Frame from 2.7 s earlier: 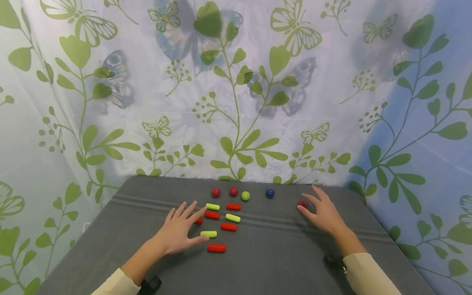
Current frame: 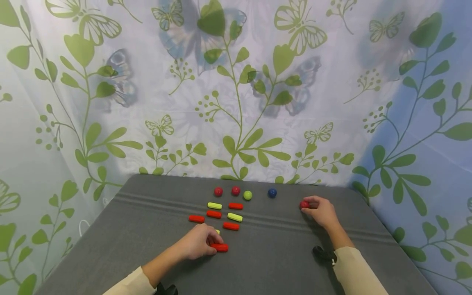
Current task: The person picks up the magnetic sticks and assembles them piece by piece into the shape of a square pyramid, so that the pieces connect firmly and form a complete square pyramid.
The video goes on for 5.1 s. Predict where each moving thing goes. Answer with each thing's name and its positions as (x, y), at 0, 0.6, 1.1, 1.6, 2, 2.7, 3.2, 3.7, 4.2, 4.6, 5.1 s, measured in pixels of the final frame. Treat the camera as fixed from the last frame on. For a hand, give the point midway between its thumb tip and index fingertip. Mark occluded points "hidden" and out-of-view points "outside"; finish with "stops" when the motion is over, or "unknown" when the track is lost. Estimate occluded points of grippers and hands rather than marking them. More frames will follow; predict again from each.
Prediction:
red magnetic stick: (220, 247) (230, 247) (242, 243) (248, 243) (251, 246) (257, 248) (260, 244) (263, 240) stops
red magnetic ball: (305, 205) (298, 214) (291, 222) (282, 238) (273, 245) (271, 249) (275, 245) (278, 240) stops
left hand: (222, 251) (233, 250) (245, 246) (250, 246) (254, 249) (258, 250) (254, 211) (253, 193) (253, 192) (254, 194) (254, 197)
right hand: (307, 206) (299, 214) (292, 224) (283, 239) (276, 247) (272, 251) (277, 247) (280, 242) stops

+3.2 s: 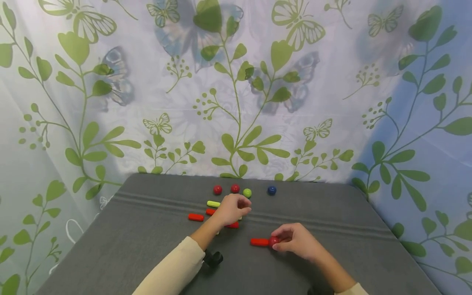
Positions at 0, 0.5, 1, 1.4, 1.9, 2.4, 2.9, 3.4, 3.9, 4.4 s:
lime green magnetic ball: (247, 193) (247, 193) (248, 192) (248, 193) (249, 195) (249, 195) (250, 200) (249, 221) (247, 236) (247, 238)
left hand: (254, 209) (252, 191) (252, 189) (253, 191) (254, 195) (254, 196) (256, 201) (255, 224) (254, 239) (253, 242)

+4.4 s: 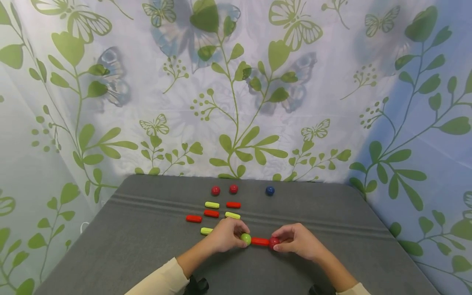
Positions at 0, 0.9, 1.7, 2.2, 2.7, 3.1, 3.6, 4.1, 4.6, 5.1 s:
red magnetic stick: (260, 242) (260, 242) (269, 248) (274, 252) (275, 252) (274, 251) (275, 248) stops
red magnetic ball: (274, 243) hidden (283, 259) (286, 268) (283, 271) (279, 268) (278, 266) stops
lime green magnetic ball: (246, 239) (245, 240) (258, 240) (266, 240) (269, 239) (271, 237) (272, 235) stops
lime green magnetic stick: (207, 231) hidden (210, 232) (214, 237) (224, 241) (241, 239) (251, 235) (256, 233) (260, 234) (260, 232)
left hand: (251, 243) (230, 237) (215, 237) (218, 241) (229, 245) (246, 243) (257, 237) (262, 235) (265, 236) (270, 212)
right hand: (277, 245) (263, 243) (271, 249) (276, 253) (277, 253) (276, 251) (276, 249) (276, 247) stops

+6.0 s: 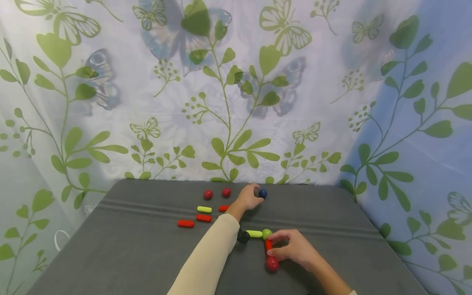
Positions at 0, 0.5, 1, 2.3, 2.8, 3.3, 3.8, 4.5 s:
blue magnetic ball: (263, 193) (263, 193) (263, 198) (256, 205) (246, 217) (238, 230) (237, 234) (240, 234)
left hand: (264, 194) (268, 192) (270, 200) (263, 208) (253, 220) (245, 232) (244, 238) (246, 237)

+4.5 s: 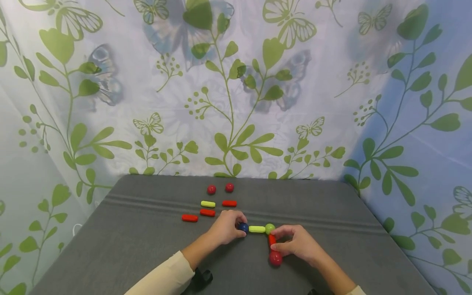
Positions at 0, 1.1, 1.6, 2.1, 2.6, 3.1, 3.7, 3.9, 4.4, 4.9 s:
red magnetic stick: (273, 241) (269, 248) (263, 254) (258, 258) stops
red magnetic ball: (275, 258) (264, 263) (249, 258) (243, 256) stops
lime green magnetic ball: (270, 229) (274, 236) (275, 249) (273, 258) stops
lime green magnetic stick: (257, 229) (262, 230) (267, 235) (270, 243) stops
blue magnetic ball: (243, 228) (249, 223) (261, 224) (269, 230) stops
left hand: (249, 231) (258, 258) (256, 262) (249, 260) (240, 238) (229, 222) (226, 224) (226, 226) stops
right hand: (274, 242) (274, 236) (276, 248) (279, 259) (280, 244) (274, 229) (270, 230) stops

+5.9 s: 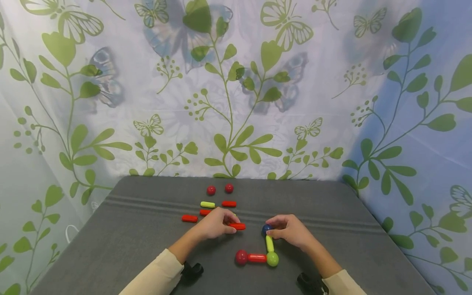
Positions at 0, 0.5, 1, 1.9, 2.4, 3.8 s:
red magnetic stick: (237, 226) (245, 226) (250, 228) (255, 229) stops
left hand: (241, 230) (250, 229) (255, 230) (259, 232) (248, 198) (236, 189)

